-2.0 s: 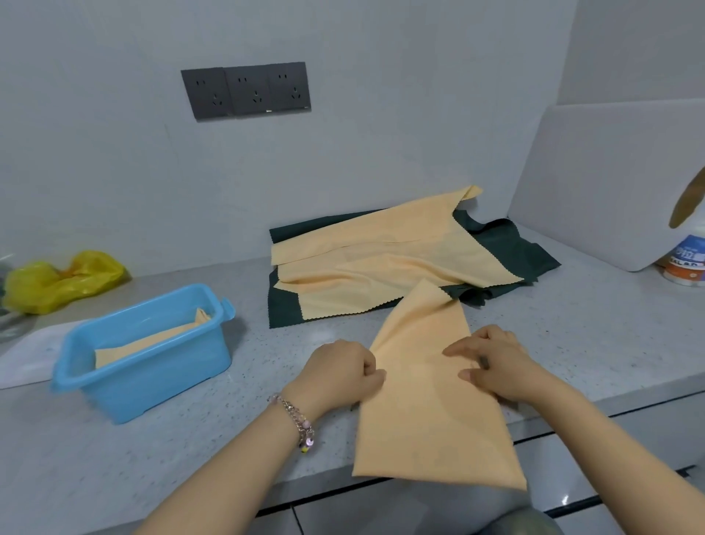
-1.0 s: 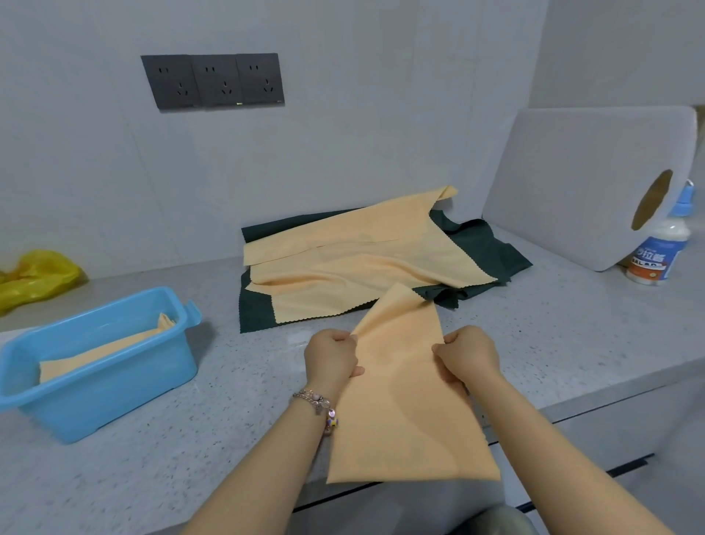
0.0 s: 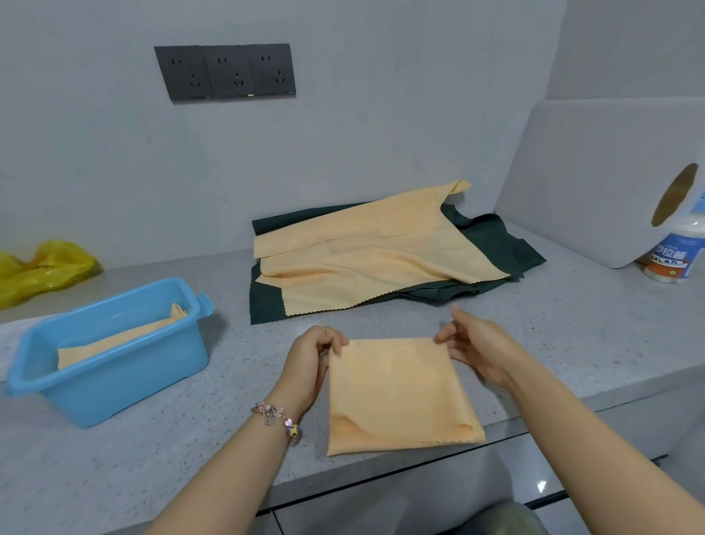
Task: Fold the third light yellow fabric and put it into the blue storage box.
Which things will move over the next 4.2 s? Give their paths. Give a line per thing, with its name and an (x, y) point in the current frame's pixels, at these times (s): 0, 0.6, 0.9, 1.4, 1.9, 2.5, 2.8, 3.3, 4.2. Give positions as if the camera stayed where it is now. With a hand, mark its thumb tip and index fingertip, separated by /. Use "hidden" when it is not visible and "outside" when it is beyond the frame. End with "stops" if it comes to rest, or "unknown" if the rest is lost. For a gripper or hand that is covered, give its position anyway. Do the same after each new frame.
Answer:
light yellow fabric: (398, 395) (400, 398) (399, 398) (383, 367) (383, 360) (385, 357) (379, 350) (376, 344) (373, 345)
left hand: (331, 337)/(338, 353) (357, 360)/(361, 365) (374, 376)/(378, 352) (372, 364)/(364, 328) (387, 400)/(385, 363) (367, 398)/(384, 370) (344, 360)/(357, 362) (332, 323)/(328, 326) (322, 332)/(330, 329)
right hand: (445, 309)/(437, 337) (422, 351)/(418, 343) (411, 348)/(401, 344) (396, 350)/(397, 323) (404, 386)/(395, 376) (427, 378)/(417, 377) (421, 362)/(433, 360) (408, 316)/(425, 327) (408, 319)/(420, 320)

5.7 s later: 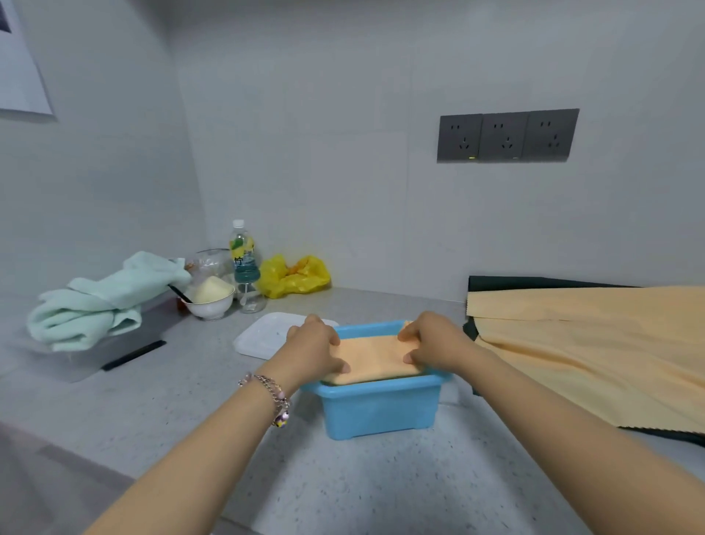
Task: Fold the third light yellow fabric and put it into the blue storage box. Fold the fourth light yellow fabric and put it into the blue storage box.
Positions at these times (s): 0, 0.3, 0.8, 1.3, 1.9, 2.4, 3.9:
light yellow fabric: (373, 359) (371, 363) (373, 366) (375, 374) (390, 364) stops
light yellow fabric: (611, 353) (611, 353) (611, 353) (611, 353) (611, 353) (621, 363) (631, 455)
left hand: (351, 365)/(338, 337) (352, 370)/(338, 350) (344, 352)/(349, 354) (364, 357)/(368, 371) (414, 336)/(414, 343) (569, 390)/(590, 400) (570, 490)/(550, 494)
right hand: (403, 356)/(400, 332) (401, 359)/(398, 341) (392, 344)/(389, 350) (387, 354)/(385, 364) (425, 335)/(418, 348) (596, 396)/(571, 389) outside

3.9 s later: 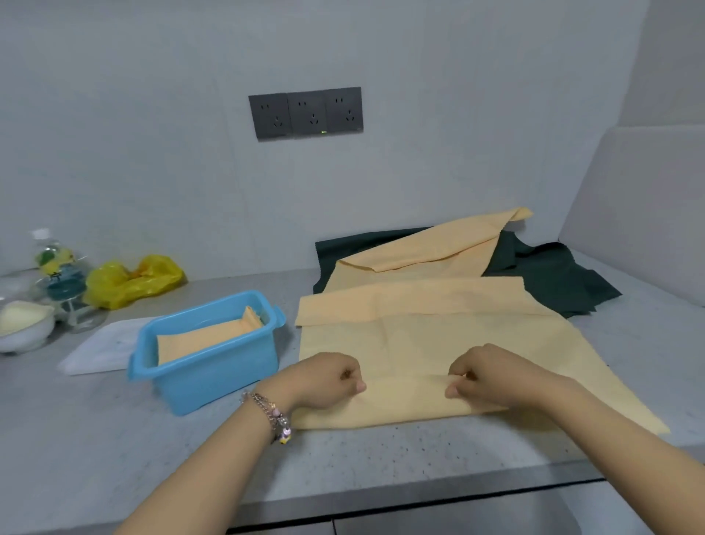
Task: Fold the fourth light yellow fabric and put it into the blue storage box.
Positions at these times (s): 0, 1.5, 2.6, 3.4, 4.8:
light yellow fabric: (441, 347) (439, 381) (412, 369) (428, 390) (425, 360)
left hand: (365, 380)/(352, 388) (370, 341)/(373, 334) (356, 272)/(361, 274) (421, 306)/(403, 292) (417, 329)/(416, 334)
right hand: (445, 389)/(476, 393) (437, 342)/(434, 338) (424, 259)/(426, 265) (470, 299)/(473, 310) (503, 317)/(498, 321)

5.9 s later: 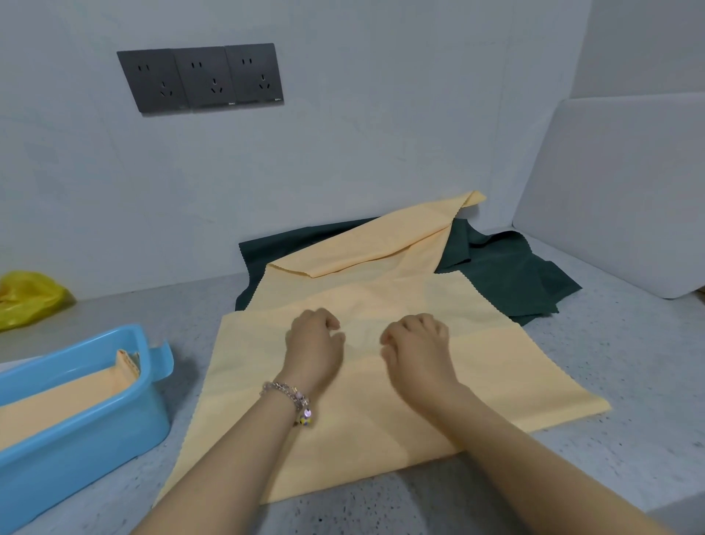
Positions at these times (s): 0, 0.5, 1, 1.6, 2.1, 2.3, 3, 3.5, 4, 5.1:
light yellow fabric: (369, 377) (362, 377) (361, 391) (363, 412) (376, 415) (375, 418) (374, 415) (377, 413) (384, 420) (354, 427)
left hand: (335, 326)/(336, 321) (318, 302)/(311, 293) (324, 334)/(327, 335) (336, 460)/(340, 447) (346, 466)/(351, 451) (350, 467)/(355, 450) (359, 443)/(351, 453) (395, 409)/(380, 367) (392, 416)/(380, 370) (441, 389)/(422, 350)
right hand: (382, 338)/(376, 331) (357, 352)/(357, 339) (376, 329)/(372, 281) (367, 420)/(368, 409) (426, 439)/(423, 430) (428, 436)/(420, 426) (429, 454)/(412, 441) (438, 445)/(446, 450) (467, 405)/(477, 375) (465, 368)/(459, 338)

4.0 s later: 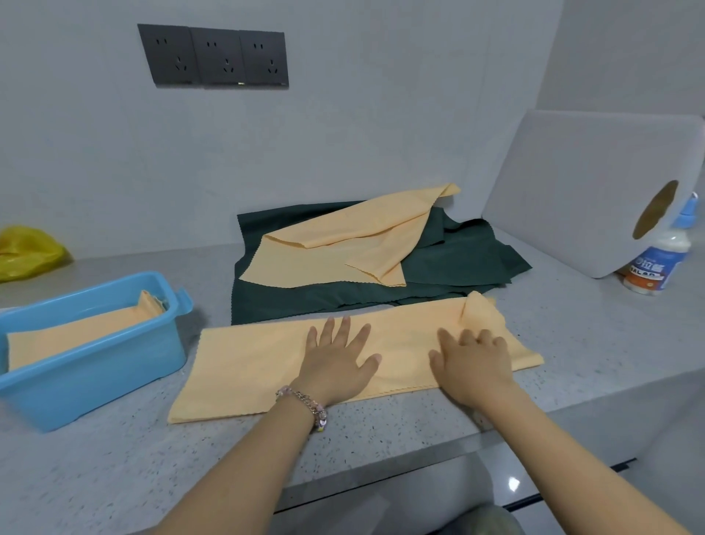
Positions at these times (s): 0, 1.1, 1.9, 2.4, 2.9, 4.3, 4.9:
light yellow fabric: (369, 359) (343, 367) (380, 367) (395, 362) (403, 363) (447, 356) (451, 356)
left hand: (377, 352)/(367, 321) (416, 335)/(402, 307) (358, 345)/(349, 318) (280, 356)/(272, 326) (266, 340)/(258, 342) (407, 310)/(382, 298) (383, 334)/(388, 317)
right hand: (436, 344)/(445, 325) (436, 320)/(432, 299) (370, 332)/(362, 309) (353, 337)/(343, 314) (314, 355)/(306, 330) (452, 319)/(433, 336) (441, 363)/(424, 353)

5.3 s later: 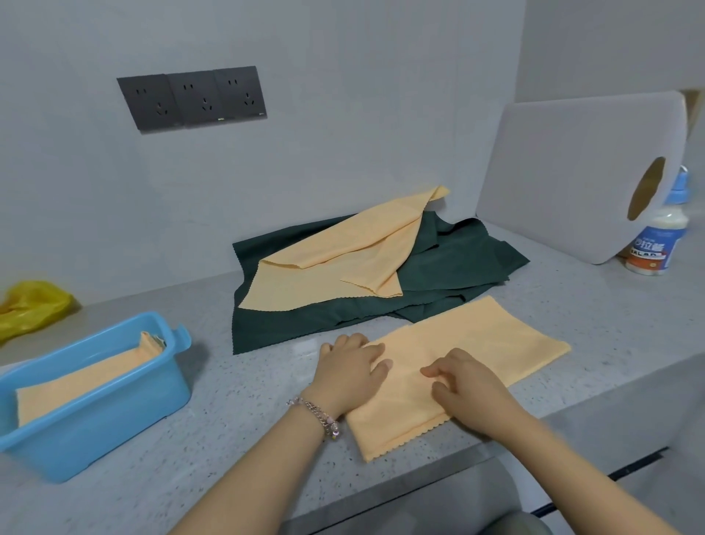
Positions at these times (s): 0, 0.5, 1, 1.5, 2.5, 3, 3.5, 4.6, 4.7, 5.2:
light yellow fabric: (443, 366) (353, 394) (356, 390) (354, 389) (367, 417) (366, 416) (362, 413) (358, 410) (356, 409) (354, 391)
left hand: (386, 356)/(383, 346) (310, 387)/(280, 413) (311, 370)/(313, 362) (301, 353)/(298, 360) (285, 353)/(307, 377) (302, 366)/(312, 382) (349, 413)/(347, 370) (324, 445)/(353, 425) (323, 441)/(351, 426) (311, 372)/(301, 374)
right hand: (431, 377)/(418, 365) (381, 376)/(355, 386) (399, 358)/(388, 348) (392, 343)/(389, 351) (382, 350)/(389, 356) (384, 357)/(383, 348) (371, 415)/(357, 378) (384, 465)/(386, 435) (393, 459)/(390, 425) (387, 363)/(407, 369)

